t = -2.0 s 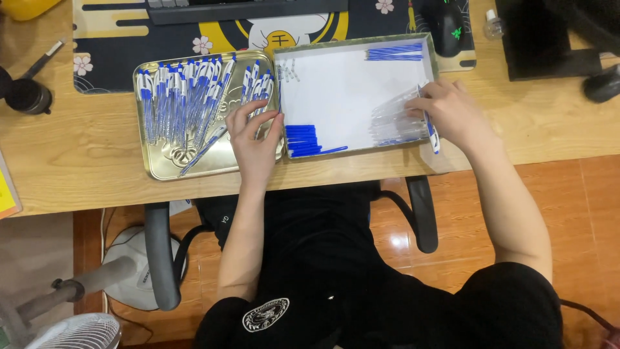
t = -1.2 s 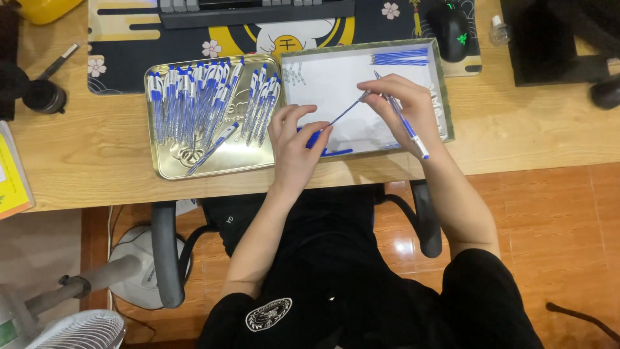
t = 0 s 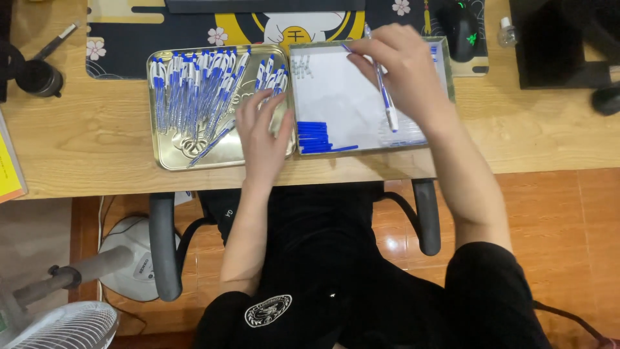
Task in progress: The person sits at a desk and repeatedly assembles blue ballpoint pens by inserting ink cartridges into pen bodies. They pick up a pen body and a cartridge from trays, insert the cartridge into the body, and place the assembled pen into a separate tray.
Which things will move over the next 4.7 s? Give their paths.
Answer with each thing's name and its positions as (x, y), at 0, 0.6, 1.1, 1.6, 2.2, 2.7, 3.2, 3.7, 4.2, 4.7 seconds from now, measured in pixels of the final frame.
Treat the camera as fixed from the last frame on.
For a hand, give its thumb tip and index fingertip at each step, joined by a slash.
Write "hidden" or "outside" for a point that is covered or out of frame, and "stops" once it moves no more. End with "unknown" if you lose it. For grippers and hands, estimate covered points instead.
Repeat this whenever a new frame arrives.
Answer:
blue and white ballpoint pen: (382, 82) (430, 61) (399, 111) (358, 116) (358, 149) (354, 164) (358, 163) (384, 171) (331, 152) (367, 120)
thin blue ink cartridge: (356, 54) (415, 53) hidden hidden hidden hidden hidden hidden hidden hidden
clear pen body with white clip: hidden hidden (248, 81) (299, 124) (292, 124) (289, 143) (294, 142) (302, 130) (248, 119) (325, 92)
blue plastic pen plunger: hidden hidden hidden hidden hidden hidden hidden (350, 140) (309, 132) hidden
left hand: (290, 112)/(284, 94) (268, 111)/(259, 98) (244, 102)/(241, 91) (306, 129)/(305, 106) (292, 119)/(284, 112) (299, 147)/(287, 142) (307, 147)/(290, 143) (309, 129)/(301, 127) (259, 116)/(247, 110) (316, 120)/(311, 113)
right hand: (349, 54)/(353, 49) (422, 31)/(425, 28) (376, 79)/(368, 84) (316, 95)/(311, 92) (313, 138)/(312, 129) (305, 144)/(305, 139) (305, 144)/(303, 140) (357, 142)/(351, 134) (302, 145)/(303, 134) (326, 95)/(321, 94)

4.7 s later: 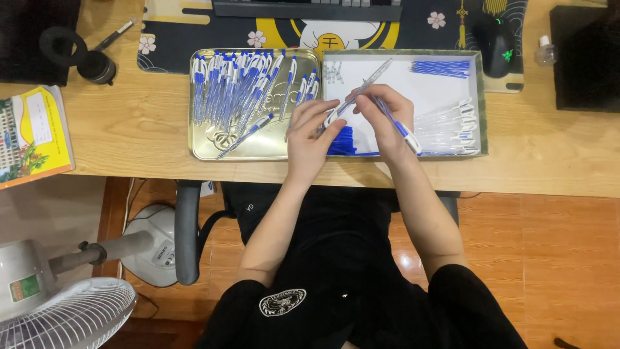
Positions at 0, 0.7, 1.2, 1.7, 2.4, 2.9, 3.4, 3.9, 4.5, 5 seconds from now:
blue and white ballpoint pen: (395, 122) (472, 82) (483, 136) (377, 156) (393, 65) (410, 95) (368, 153) (455, 95) (480, 90) (382, 156)
clear pen body with white clip: (356, 93) (442, 46) (453, 119) hidden hidden hidden hidden hidden hidden hidden
thin blue ink cartridge: hidden (289, 149) (289, 149) (289, 149) (289, 149) (291, 144) (314, 117) (446, 67) hidden hidden
clear pen body with white clip: hidden hidden hidden hidden hidden hidden (316, 101) (317, 101) (308, 110) (335, 135)
left hand: (345, 120)/(341, 113) (341, 113)/(345, 102) (285, 126)/(285, 109) (348, 128)/(345, 116) (285, 149)/(283, 145) (277, 142)/(279, 144) (309, 127)/(302, 123) (318, 114)/(315, 109) (299, 120)/(299, 119) (337, 148)/(335, 136)
right hand: (357, 95)/(353, 94) (447, 52)/(447, 53) (459, 126)/(464, 109) (346, 135)/(345, 129) (367, 36)/(367, 48) (384, 68)/(375, 78) (332, 132)/(328, 124) (452, 65)/(454, 65) (473, 54)/(476, 56) (341, 130)/(343, 125)

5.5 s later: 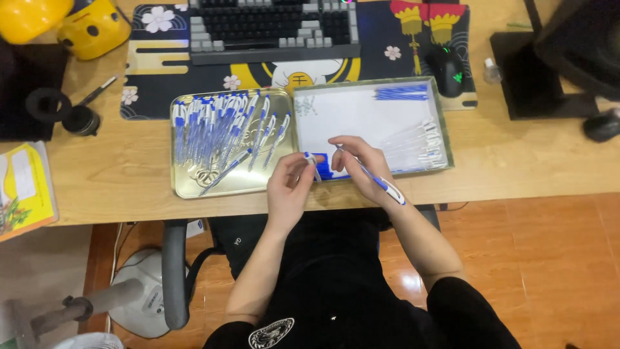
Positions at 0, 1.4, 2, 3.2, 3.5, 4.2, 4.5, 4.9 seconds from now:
blue and white ballpoint pen: (373, 176) (358, 196) (352, 200) (366, 157) (473, 123) (460, 168) (400, 162) (340, 114)
clear pen body with white clip: (314, 167) (309, 164) (302, 167) (330, 118) (417, 78) (420, 149) hidden hidden
thin blue ink cartridge: hidden hidden hidden (307, 157) (329, 133) (331, 131) (349, 149) (276, 140)
left hand: (313, 167)/(311, 153) (305, 164)/(308, 149) (323, 165)/(322, 154) (321, 151)/(324, 146) (322, 153)/(324, 144) (326, 150)/(329, 143) (336, 161)/(338, 151) (281, 147)/(282, 139)
right hand: (345, 152)/(331, 143) (320, 170)/(320, 163) (323, 175)/(324, 169) (324, 130)/(322, 124) (430, 73)/(421, 66) (429, 149)/(428, 148) (362, 137)/(358, 132) (315, 109)/(325, 124)

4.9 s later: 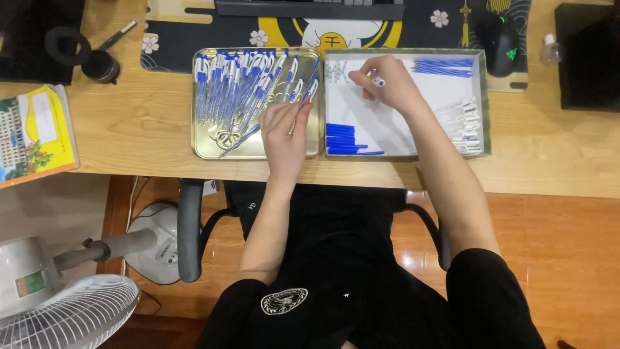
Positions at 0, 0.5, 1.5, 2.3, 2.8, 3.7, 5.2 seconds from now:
blue and white ballpoint pen: (376, 80) (369, 109) (444, 89) (423, 121) (406, 146) (386, 163) (395, 142)
thin blue ink cartridge: (304, 102) (335, 87) (440, 66) hidden hidden hidden hidden
clear pen body with white clip: (289, 85) (289, 85) (294, 83) (357, 114) (364, 128) (331, 120) (303, 117)
left hand: (309, 110)/(311, 102) (332, 114)/(334, 114) (288, 109)/(285, 103) (338, 124)/(339, 117) (365, 137)/(372, 120) (319, 121)/(321, 103) (308, 119)/(301, 107)
right hand: (349, 72)/(357, 89) (329, 94)/(327, 94) (434, 66)/(438, 58) (391, 95)/(390, 84) (375, 125)/(372, 114) (348, 134)/(348, 128) (360, 126)/(362, 123)

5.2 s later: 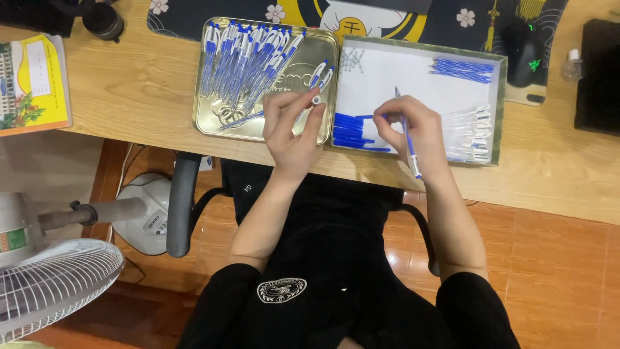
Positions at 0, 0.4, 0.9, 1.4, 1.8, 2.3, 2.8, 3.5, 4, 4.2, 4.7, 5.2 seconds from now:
blue and white ballpoint pen: (408, 138) (390, 138) (411, 123) (581, 102) (476, 140) (477, 133) (405, 68) (409, 89) (473, 80) (485, 74) (458, 106) (468, 90)
clear pen body with white clip: (316, 100) (328, 80) (383, 82) (537, 43) (453, 128) hidden hidden hidden hidden hidden hidden hidden
blue plastic pen plunger: (368, 117) (354, 124) hidden hidden hidden hidden hidden hidden hidden hidden hidden hidden
thin blue ink cartridge: hidden hidden hidden (383, 96) (371, 79) (402, 104) (345, 70) (365, 73) (461, 64) (469, 65) (454, 96) (464, 66)
left hand: (322, 101)/(317, 88) (319, 96)/(314, 88) (343, 101)/(336, 90) (362, 114)/(362, 110) (358, 106)/(354, 105) (376, 122)/(372, 118) (326, 100)/(326, 99) (351, 105)/(351, 104) (318, 96)/(318, 81) (316, 98)/(315, 77) (313, 91)/(310, 73) (316, 86)/(315, 70)
right hand: (373, 116)/(377, 114) (358, 129)/(358, 124) (389, 86)/(376, 87) (581, 33)/(554, 26) (459, 131)/(462, 127) (440, 108)/(439, 90) (376, 52)/(381, 68) (362, 71)/(356, 73) (473, 62)/(465, 53) (480, 58)/(488, 48) (462, 94)/(454, 94) (474, 77)/(470, 76)

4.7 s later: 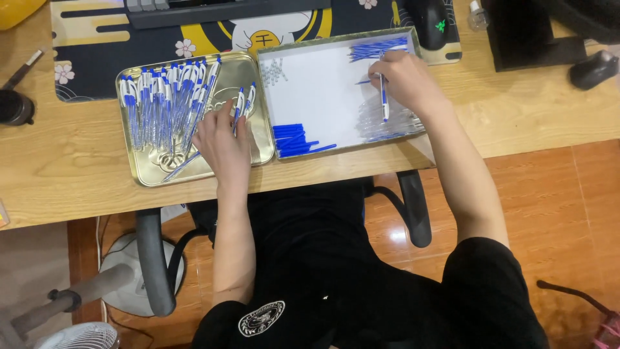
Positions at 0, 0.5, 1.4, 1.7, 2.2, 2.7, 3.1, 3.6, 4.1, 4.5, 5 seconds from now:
blue and white ballpoint pen: (383, 89) (388, 71) (367, 151) (327, 161) (312, 164) (306, 166) (355, 168) (305, 158) (323, 122) (464, 65) (426, 131)
thin blue ink cartridge: (376, 80) (377, 50) hidden hidden hidden hidden hidden hidden hidden hidden hidden
clear pen body with white clip: (237, 113) (235, 109) (281, 138) (262, 130) (253, 136) (264, 142) (238, 132) (221, 120) (287, 89) (400, 23) (394, 121)
blue plastic pen plunger: hidden hidden hidden hidden hidden (279, 145) (321, 148) (277, 140) hidden hidden hidden
thin blue ink cartridge: hidden hidden hidden hidden hidden hidden hidden hidden (264, 129) (278, 103) (274, 97)
left hand: (241, 117)/(231, 101) (238, 113)/(232, 98) (272, 133)/(276, 119) (254, 132)/(244, 116) (252, 138)/(243, 125) (275, 136)/(272, 127) (253, 130)/(255, 118) (222, 128)/(209, 124) (280, 126)/(276, 121) stops
right hand: (382, 77)/(375, 79) (389, 57)/(385, 58) (340, 127)/(300, 110) (282, 143)/(279, 134) (270, 139)/(265, 135) (269, 143)/(268, 135) (312, 162)/(318, 149) (274, 158)/(277, 143) (280, 96)/(283, 95) outside/(400, 3) (405, 128)/(403, 118)

